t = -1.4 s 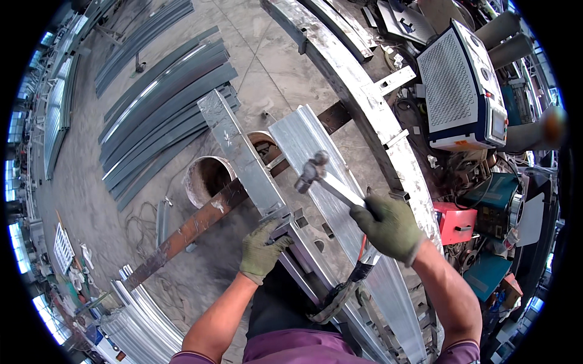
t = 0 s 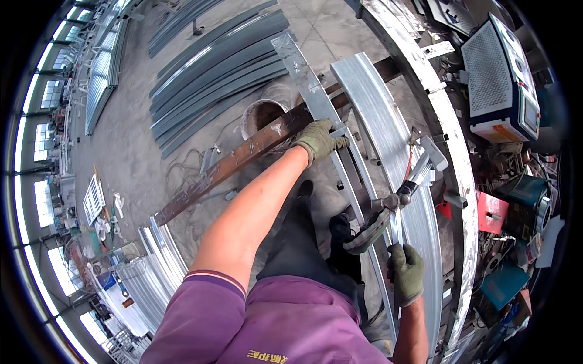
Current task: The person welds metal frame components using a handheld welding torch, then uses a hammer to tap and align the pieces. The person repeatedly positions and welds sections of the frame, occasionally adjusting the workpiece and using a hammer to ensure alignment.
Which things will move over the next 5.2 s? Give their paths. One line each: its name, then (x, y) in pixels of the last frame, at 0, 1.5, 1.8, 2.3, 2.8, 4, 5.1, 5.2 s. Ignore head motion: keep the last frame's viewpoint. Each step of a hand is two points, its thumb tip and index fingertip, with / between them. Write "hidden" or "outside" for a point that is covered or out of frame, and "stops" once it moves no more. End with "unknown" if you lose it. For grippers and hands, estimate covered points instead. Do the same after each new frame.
ball-peen hammer with metal handle: (396, 227) (332, 256) (341, 244) (358, 217) (343, 266) (350, 250) (337, 242) (331, 243)
long narrow two-rail metal frame: (375, 227) (383, 240) (383, 240) (383, 240) (383, 240) (386, 253) stops
left hand: (347, 146)/(332, 131) (335, 190)/(337, 190) (283, 212)/(281, 214) (243, 232)/(243, 235) (301, 164)/(300, 145) (338, 159)/(362, 146) stops
right hand: (395, 247)/(390, 257) (322, 263)/(321, 268) (335, 259)/(343, 256) (351, 236)/(365, 233) (326, 267)/(330, 268) (342, 238)/(349, 231) (331, 243)/(340, 235) (324, 243)/(334, 235)

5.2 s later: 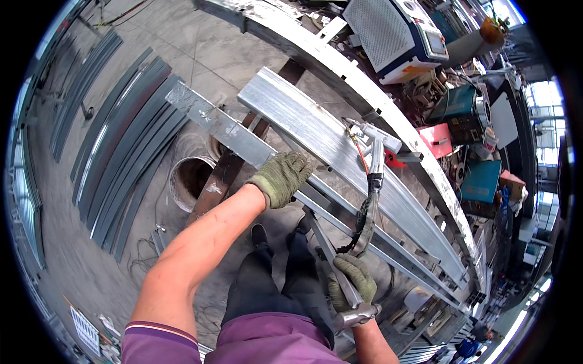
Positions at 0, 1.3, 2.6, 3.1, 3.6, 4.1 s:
ball-peen hammer with metal handle: (339, 271) (349, 259) (340, 260) (327, 260) (321, 269) (318, 278)
left hand: (293, 191)/(307, 166) (279, 201)/(285, 171) (272, 246)/(268, 243) (261, 256)/(255, 249) (275, 208)/(282, 160) (279, 188)/(300, 162)
right hand: (332, 274)/(337, 263) (371, 276)/(362, 264) (361, 273)/(351, 263) (341, 267)/(336, 258) (320, 271)/(323, 262) (312, 273)/(315, 264)

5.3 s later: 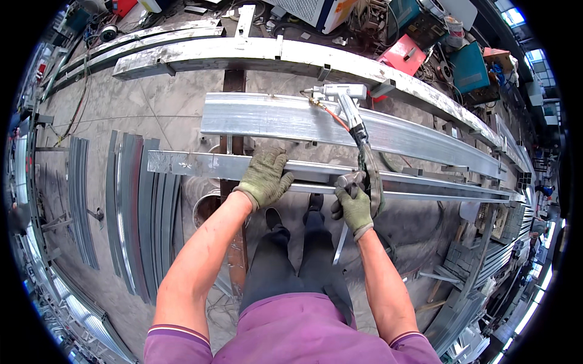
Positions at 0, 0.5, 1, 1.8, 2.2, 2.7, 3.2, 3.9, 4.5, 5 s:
ball-peen hammer with metal handle: (347, 214) (349, 213) (341, 212) (342, 215) (344, 212) (344, 208) (342, 209) (348, 209) (354, 206) (358, 205)
long narrow two-rail metal frame: (387, 187) (384, 184) (385, 188) (387, 188) (389, 189) (386, 192) (384, 194) (384, 185) (379, 173) (370, 168)
left hand: (290, 175)/(285, 152) (276, 180)/(264, 162) (275, 184)/(262, 167) (287, 178)/(269, 168) (286, 182)/(269, 170) (281, 190)/(267, 172) (286, 188)/(268, 175) (299, 175)/(267, 176) (301, 182)/(270, 174) (290, 192)/(269, 172)
right hand: (338, 187)/(337, 192) (340, 182)/(340, 186) (342, 179)/(338, 183) (348, 173)/(349, 180) (346, 177)/(352, 187) (345, 181)/(348, 188) (344, 180)/(347, 189) (344, 172)/(344, 181) (344, 163)/(340, 173) (345, 160)/(340, 171)

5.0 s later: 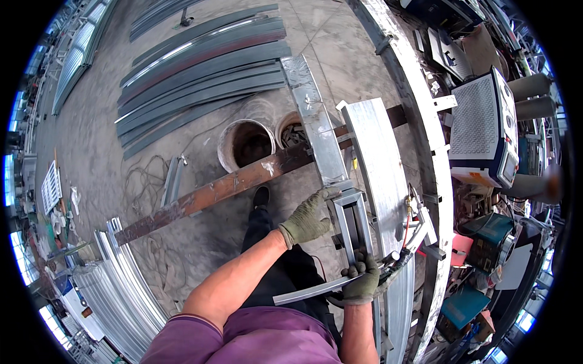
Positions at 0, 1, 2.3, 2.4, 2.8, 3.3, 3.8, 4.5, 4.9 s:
ball-peen hammer with metal handle: (339, 284) (333, 279) (311, 278) (301, 282) (285, 293) (283, 274) (278, 267) (292, 280) (298, 284)
long narrow two-rail metal frame: (366, 273) (373, 294) (369, 318) (365, 324) (368, 312) (370, 320) (367, 314) (365, 300) (366, 301)
left hand: (328, 220)/(339, 193) (344, 219)/(338, 190) (343, 177)/(361, 156) (344, 176)/(363, 162) (349, 196)/(364, 185) (329, 208)/(358, 203) (329, 203)/(343, 203) (325, 212)/(339, 205) (326, 212)/(337, 207)
right hand: (373, 253)/(362, 253) (359, 256)/(349, 258) (314, 270)/(311, 264) (308, 273)/(304, 268) (298, 282)/(289, 284) (297, 262)/(288, 264) (291, 257)/(282, 252) (311, 273)/(300, 268) (309, 270)/(299, 271)

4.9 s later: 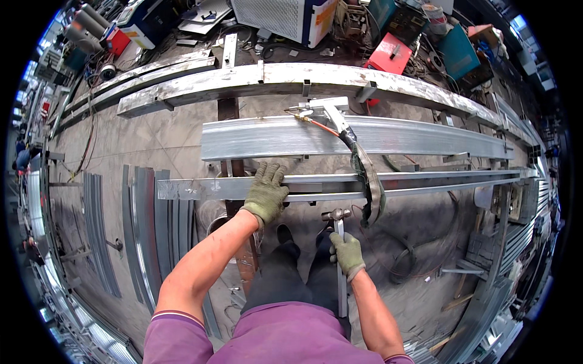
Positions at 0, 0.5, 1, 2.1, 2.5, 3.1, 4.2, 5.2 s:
ball-peen hammer with metal handle: (342, 248) (350, 248) (345, 249) (381, 213) (382, 207) (370, 215) (351, 256) (340, 235)
left hand: (283, 204)/(281, 193) (284, 205)/(283, 193) (283, 205)/(283, 193) (289, 201)/(290, 185) (289, 201)/(290, 186) (288, 202)/(290, 191) (285, 199)/(286, 188) (284, 204)/(282, 190)
right hand: (332, 234)/(331, 242) (339, 243)/(341, 246) (334, 238)/(337, 245) (411, 201)/(399, 197) (414, 197)/(402, 193) (377, 202)/(367, 206) (340, 249)/(342, 252) (333, 226)/(337, 232)

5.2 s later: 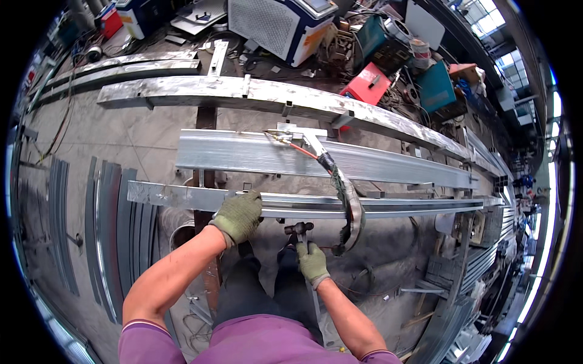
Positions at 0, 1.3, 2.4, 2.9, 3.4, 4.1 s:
ball-peen hammer with metal handle: (305, 253) (308, 261) (308, 272) (345, 269) (335, 315) (370, 267)
long narrow two-rail metal frame: (364, 207) (388, 205) (417, 205) (412, 204) (405, 202) (433, 209)
left hand: (256, 220)/(255, 206) (246, 218)/(245, 211) (240, 195)/(243, 183) unknown
right hand: (299, 244)/(302, 250) (301, 255)/(303, 256) (305, 274)/(303, 274) (342, 272)/(339, 273) (337, 305)/(333, 311) (371, 273)/(371, 257)

